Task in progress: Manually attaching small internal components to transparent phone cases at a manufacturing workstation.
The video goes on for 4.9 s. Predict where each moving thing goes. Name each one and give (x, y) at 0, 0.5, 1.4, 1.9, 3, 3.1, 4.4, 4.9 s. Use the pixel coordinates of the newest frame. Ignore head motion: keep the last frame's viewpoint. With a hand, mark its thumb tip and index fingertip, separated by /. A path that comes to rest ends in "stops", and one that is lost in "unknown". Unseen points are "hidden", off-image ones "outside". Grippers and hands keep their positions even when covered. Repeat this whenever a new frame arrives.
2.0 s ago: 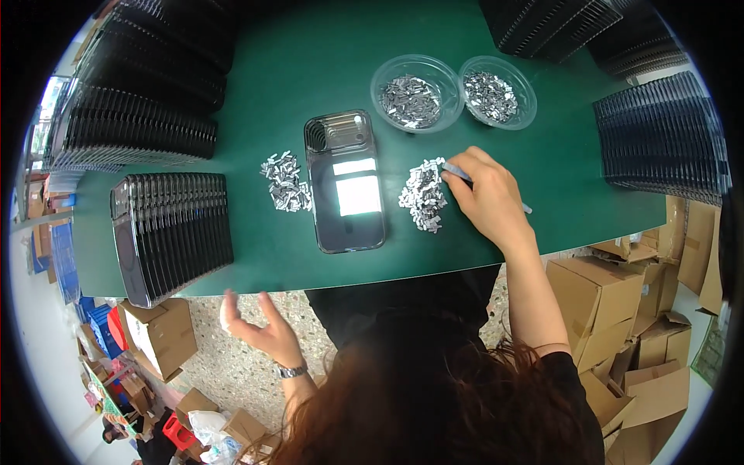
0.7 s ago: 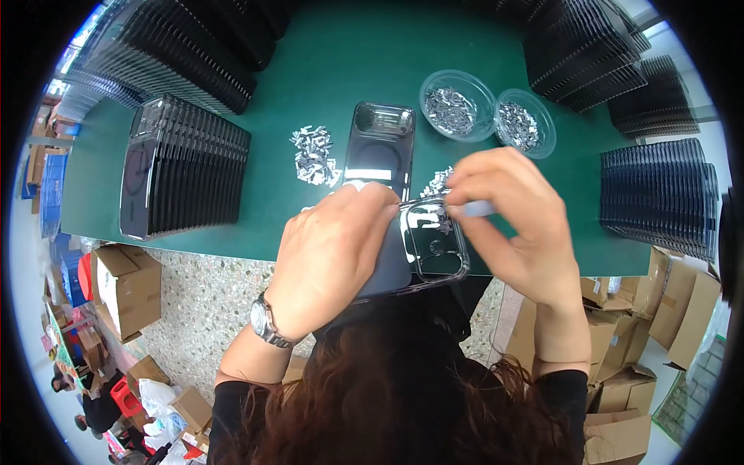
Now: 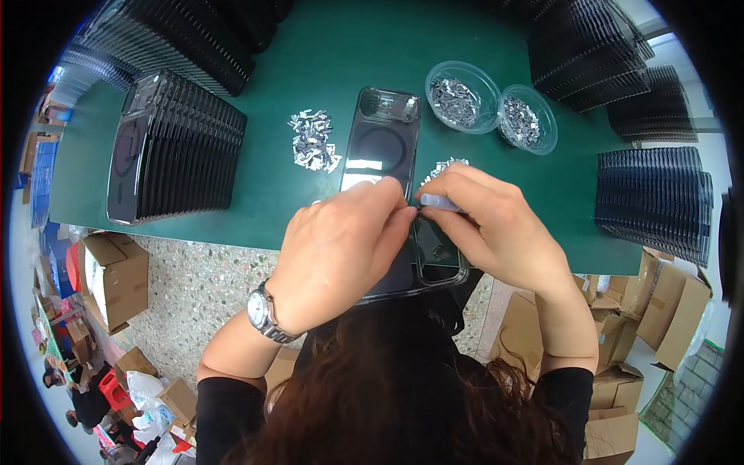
light blue pen-like tool: (448, 203) (520, 220) (487, 108) (508, 113) (450, 183) (451, 185) (524, 168) (500, 203)
transparent dark phone case: (389, 253) (394, 242) (371, 249) (381, 242) (403, 240) (402, 240) (119, 128) (124, 149)
left hand: (399, 214)/(385, 212) (409, 208)/(394, 209) (356, 214)/(359, 207) (366, 204)/(367, 197) (406, 204)/(401, 196) (406, 204)/(401, 197) (148, 135)/(103, 121) (159, 131)/(105, 106)
right hand: (433, 217)/(432, 195) (453, 222)/(445, 200) (454, 103)/(454, 93) (473, 108)/(468, 102) (440, 201)/(439, 183) (440, 203)/(438, 183) (523, 163)/(517, 137) (490, 196)/(493, 179)

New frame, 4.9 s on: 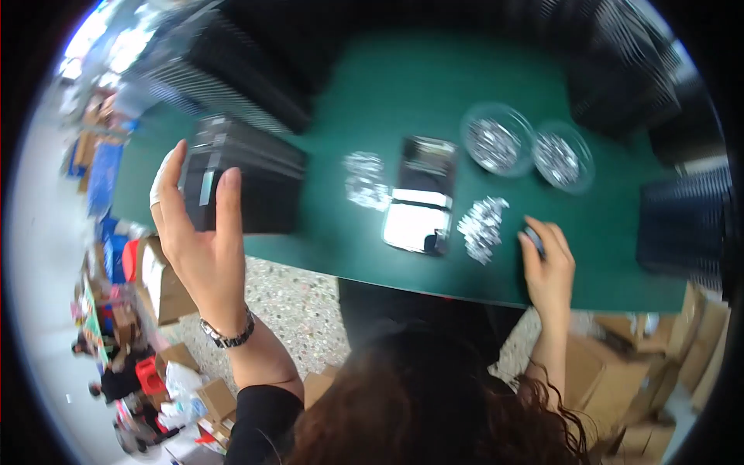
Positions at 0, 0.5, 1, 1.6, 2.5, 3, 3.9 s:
light blue pen-like tool: (536, 243) (527, 222) (529, 206) (474, 238) (479, 229) (489, 229) (505, 246)
transparent dark phone case: (421, 195) (427, 191) (348, 217) (425, 282) (434, 283) (432, 280) (434, 290)
left hand: (230, 171)/(181, 144) (434, 203)/(414, 130) (321, 196)/(330, 172) (425, 247)/(430, 239) (440, 245)/(445, 235) (433, 238)/(436, 229) (439, 253)/(445, 246)
right hand: (526, 236)/(530, 219) (509, 205)/(508, 200) (515, 201)/(516, 202) (465, 244)/(466, 231) (465, 241)/(469, 225) (482, 238)/(468, 210) (477, 264)/(470, 250)

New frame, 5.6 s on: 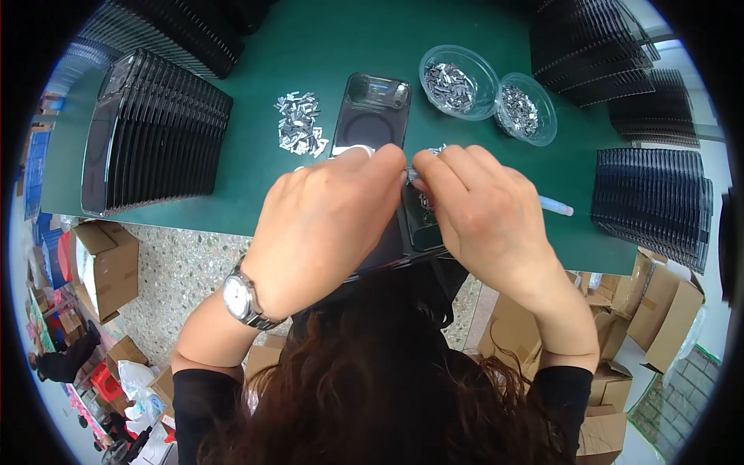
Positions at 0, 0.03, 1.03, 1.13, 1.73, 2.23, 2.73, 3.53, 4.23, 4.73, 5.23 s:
light blue pen-like tool: (511, 195) (513, 194) (495, 99) (496, 106) (434, 145) (436, 170) (488, 184) (539, 167) (498, 209) (492, 207) (482, 199)
transparent dark phone case: (384, 227) (385, 226) (361, 218) (371, 214) (384, 215) (390, 226) (384, 228) (379, 190) (106, 141) (96, 132) (96, 132)
transparent dark phone case: (370, 130) (370, 130) (370, 130) (370, 130) (370, 130) (370, 130) (370, 130) (370, 130) (370, 130) (370, 135) (277, 158)
tiny silver metal component: hidden hidden (441, 109) (439, 126) (396, 165) (406, 179) hidden hidden hidden hidden hidden
left hand: (386, 185)/(382, 175) (385, 184)/(380, 173) (351, 175)/(347, 167) (363, 171)/(361, 165) (380, 169)/(377, 166) (392, 184)/(387, 178) (388, 191)/(387, 178) (363, 234)/(359, 176) (127, 163)/(89, 147) (399, 160)/(392, 75) (244, 165)/(256, 113)
right hand: (435, 194)/(433, 180) (434, 189)/(435, 179) (449, 117)/(445, 108) (440, 131)/(443, 120) (413, 165)/(415, 145) (420, 185)/(425, 175) (426, 193)/(429, 171) (438, 167)/(453, 123) (472, 183)/(472, 172) (459, 187)/(465, 174) (455, 184)/(453, 178)

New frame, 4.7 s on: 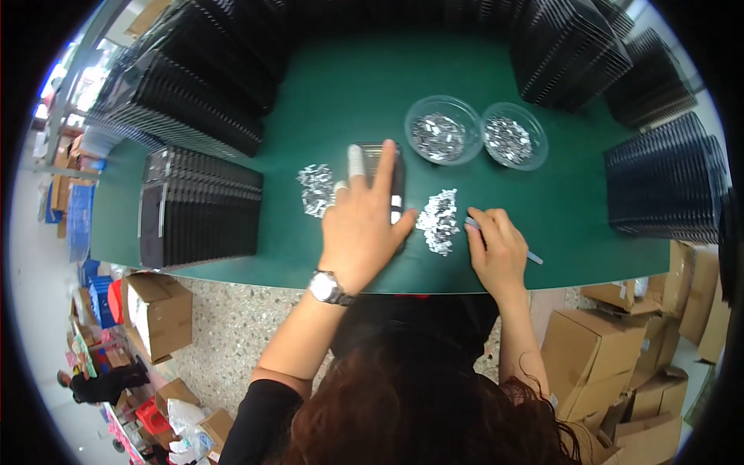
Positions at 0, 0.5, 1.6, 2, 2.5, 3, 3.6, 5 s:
light blue pen-like tool: (502, 239) (492, 233) (453, 234) (429, 242) (502, 242) (491, 248) (493, 242) (435, 155)
transparent dark phone case: (377, 195) (301, 225) (387, 290) (393, 291) (395, 291) (387, 288) (390, 290) (367, 278)
left hand: (407, 211)/(385, 139) (275, 233)/(281, 188) (389, 255)/(397, 244) (401, 258)/(393, 255) (408, 257)/(403, 251) (400, 256)/(397, 249) (403, 266)/(402, 251) (357, 249)/(356, 241)
right hand: (470, 226)/(473, 213) (464, 224)/(463, 219) (423, 251)/(414, 243) (422, 250)/(418, 237) (444, 260)/(430, 237) (436, 257)/(423, 233) (434, 257)/(422, 227) (426, 167)/(426, 158)

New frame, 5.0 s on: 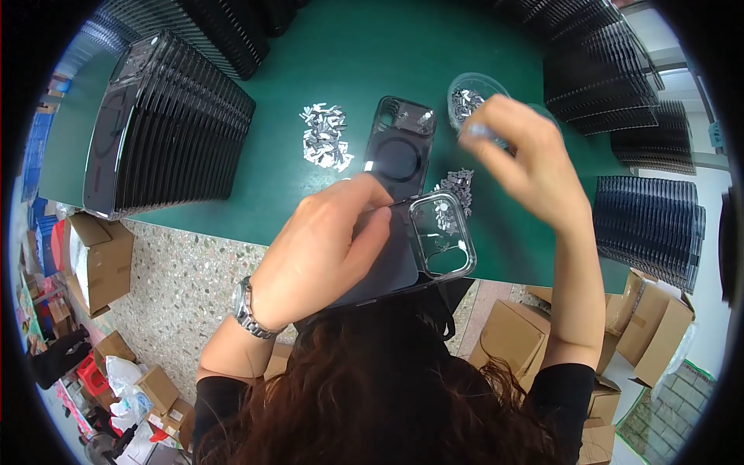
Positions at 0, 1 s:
light blue pen-like tool: (486, 135) (506, 217)
left hand: (382, 213)/(378, 204) (408, 222)/(404, 211)
right hand: (473, 144)/(473, 134) (441, 224)/(442, 211)

